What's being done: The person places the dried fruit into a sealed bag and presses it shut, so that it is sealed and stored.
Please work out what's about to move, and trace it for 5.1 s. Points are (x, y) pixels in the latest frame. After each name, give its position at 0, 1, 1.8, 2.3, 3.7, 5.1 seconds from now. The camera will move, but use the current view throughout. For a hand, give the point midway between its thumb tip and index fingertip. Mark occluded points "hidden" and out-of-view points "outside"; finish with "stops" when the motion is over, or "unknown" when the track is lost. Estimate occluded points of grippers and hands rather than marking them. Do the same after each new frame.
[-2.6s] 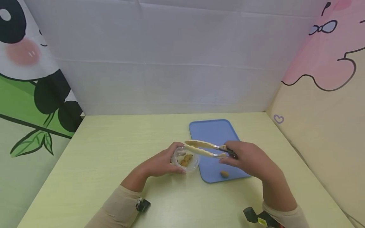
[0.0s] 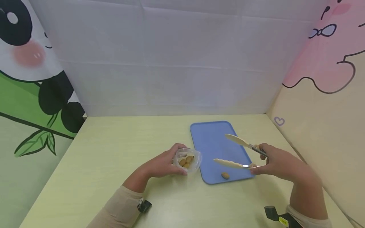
yellow-tipped metal tongs: (246, 156) (246, 181) (246, 168) (242, 154) (216, 144) (261, 141)
small brown dried fruit: (225, 175) (224, 176) (220, 162) (214, 146) hidden hidden
right hand: (247, 163) (251, 184) (253, 172) (248, 160) (220, 152) (258, 143)

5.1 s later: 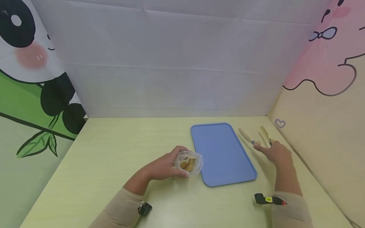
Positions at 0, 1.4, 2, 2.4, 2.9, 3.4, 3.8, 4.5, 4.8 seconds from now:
yellow-tipped metal tongs: (262, 143) (270, 157) stops
clear zip bag of dried fruit: (189, 163) (188, 161) (186, 168) (189, 167) (193, 167) (193, 164) (192, 159) (191, 146) (188, 156)
left hand: (184, 163) (182, 160) (178, 154) (181, 157) (183, 163) (183, 162) (181, 157) (177, 144) (168, 142)
right hand: (259, 145) (221, 142) (197, 164) (202, 158) (208, 153) (212, 149) (211, 140) (184, 158) (184, 173)

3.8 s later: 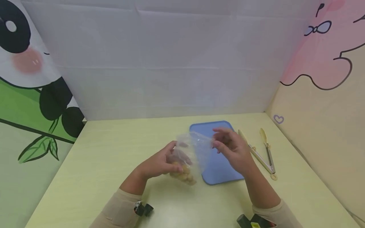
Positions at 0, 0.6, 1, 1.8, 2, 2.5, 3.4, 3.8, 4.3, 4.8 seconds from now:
clear zip bag of dried fruit: (190, 158) (189, 145) (186, 155) (186, 159) (191, 150) (190, 150) (192, 159) (191, 164) (192, 168) (190, 169)
left hand: (180, 157) (175, 144) (166, 141) (159, 135) (167, 137) (178, 152) (182, 155) (181, 156) (182, 157) (178, 155)
right hand: (208, 139) (182, 157) (183, 172) (186, 177) (187, 170) (193, 153) (196, 155) (197, 155) (199, 156) (202, 155)

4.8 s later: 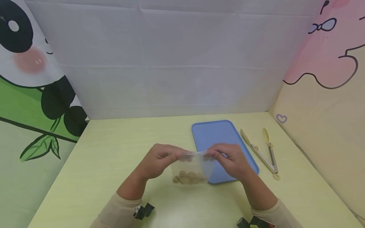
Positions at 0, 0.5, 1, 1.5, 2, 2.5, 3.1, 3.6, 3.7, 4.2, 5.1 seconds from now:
left hand: (180, 154) (171, 152) (164, 156) (163, 156) (163, 156) (166, 157) (166, 157) (168, 157) (168, 157) (168, 158) (172, 159)

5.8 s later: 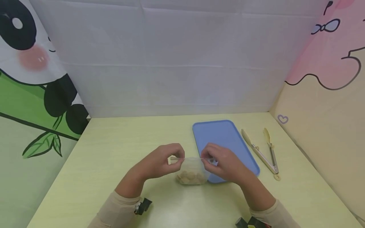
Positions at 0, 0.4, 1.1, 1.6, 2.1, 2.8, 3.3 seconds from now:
left hand: (177, 160) (180, 161) (183, 162) (185, 162) (187, 163) (182, 160) (177, 156)

